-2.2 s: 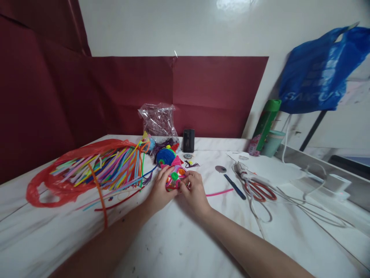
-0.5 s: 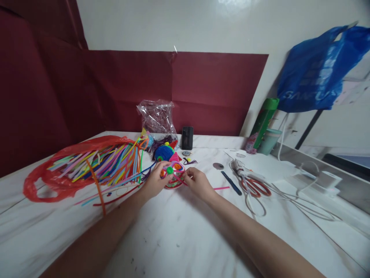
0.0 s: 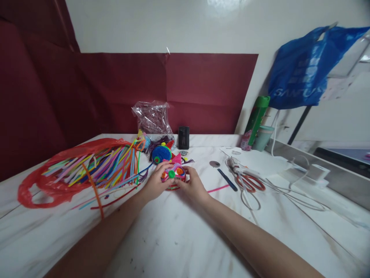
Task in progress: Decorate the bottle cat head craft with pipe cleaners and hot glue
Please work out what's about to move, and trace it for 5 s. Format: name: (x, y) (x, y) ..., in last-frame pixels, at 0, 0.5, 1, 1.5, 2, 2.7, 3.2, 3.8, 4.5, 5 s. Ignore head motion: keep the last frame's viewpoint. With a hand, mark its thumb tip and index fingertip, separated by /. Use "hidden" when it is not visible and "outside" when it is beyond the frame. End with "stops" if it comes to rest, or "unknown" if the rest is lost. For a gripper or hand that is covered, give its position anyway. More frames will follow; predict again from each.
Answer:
pink cat head craft: (174, 176) (174, 177) (174, 176) (173, 176) (174, 176) (175, 171) (173, 168) (176, 170) (177, 170) (173, 169)
long pink pipe cleaner: (213, 190) (210, 189) (209, 188) (205, 190) (209, 191) (204, 191) (210, 183) (211, 186) (210, 186) (200, 184)
red-handled scissors: (247, 180) (247, 180) (247, 180) (247, 180) (247, 180) (247, 180) (247, 180) (242, 173) (243, 172) (254, 185)
left hand: (172, 178)/(173, 167) (172, 182)/(175, 166) (171, 182)/(175, 165) (173, 178)/(175, 166) (173, 177)/(174, 166) (175, 171)/(174, 162) (174, 165)/(170, 158) (176, 168)/(174, 160) (174, 168)/(172, 160) (173, 167)/(171, 160)
right hand: (176, 179)/(181, 169) (177, 180)/(182, 170) (176, 179)/(182, 169) (177, 179)/(181, 169) (184, 172)/(182, 170) (240, 129)/(237, 131) (252, 171)/(249, 172) (239, 176)/(241, 174) (239, 178)/(243, 179) (256, 188)/(255, 184)

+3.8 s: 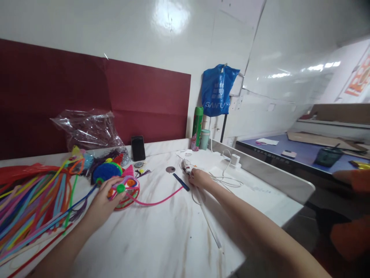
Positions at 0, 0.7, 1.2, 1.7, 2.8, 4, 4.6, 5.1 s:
long pink pipe cleaner: (155, 203) (156, 203) (149, 202) (149, 207) (145, 207) (144, 212) stops
red-handled scissors: (191, 175) (192, 175) (202, 183) (183, 195) (150, 188) (163, 181) (164, 186) (164, 188)
left hand: (124, 190)/(122, 180) (122, 190)/(120, 180) (120, 190)/(119, 181) (123, 193)/(124, 181) (121, 194)/(124, 181) (121, 193)/(122, 180) (127, 194)/(130, 181) (123, 198)/(128, 180)
right hand: (191, 178)/(193, 176) (191, 181)/(194, 180) (204, 185)/(203, 182) (183, 196)/(183, 192) (147, 197)/(151, 197) (158, 189)/(156, 187) (145, 191)/(143, 179) (130, 197)/(135, 180)

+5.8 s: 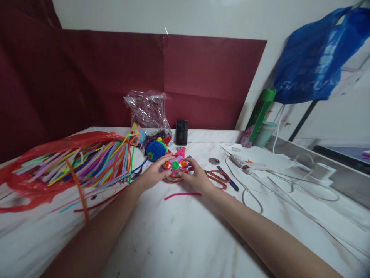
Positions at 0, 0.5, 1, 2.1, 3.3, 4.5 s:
white hot glue gun: (239, 162) (239, 162) (239, 162) (239, 162) (242, 160) (258, 147)
right hand: (178, 173)/(182, 161) (181, 168)/(182, 160) (177, 171)/(183, 160) (195, 157)/(195, 155) (256, 159)/(251, 157) (248, 157)/(245, 156)

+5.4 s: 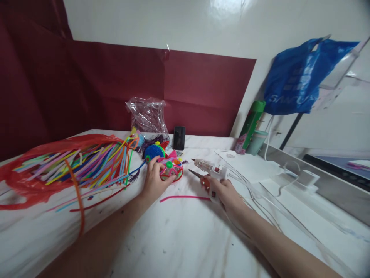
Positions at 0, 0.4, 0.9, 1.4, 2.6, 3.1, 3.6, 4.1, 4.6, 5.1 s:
white hot glue gun: (212, 171) (204, 178) (198, 182) stops
left hand: (171, 175)/(165, 170) (168, 173)/(168, 175) (174, 179)/(175, 165) (174, 178)/(176, 162) stops
right hand: (206, 177)/(202, 183) (198, 186)/(195, 190) (196, 193)/(196, 198) (196, 194)/(197, 199) (196, 199)/(199, 203) (198, 198)/(201, 202) (198, 197)/(201, 202) stops

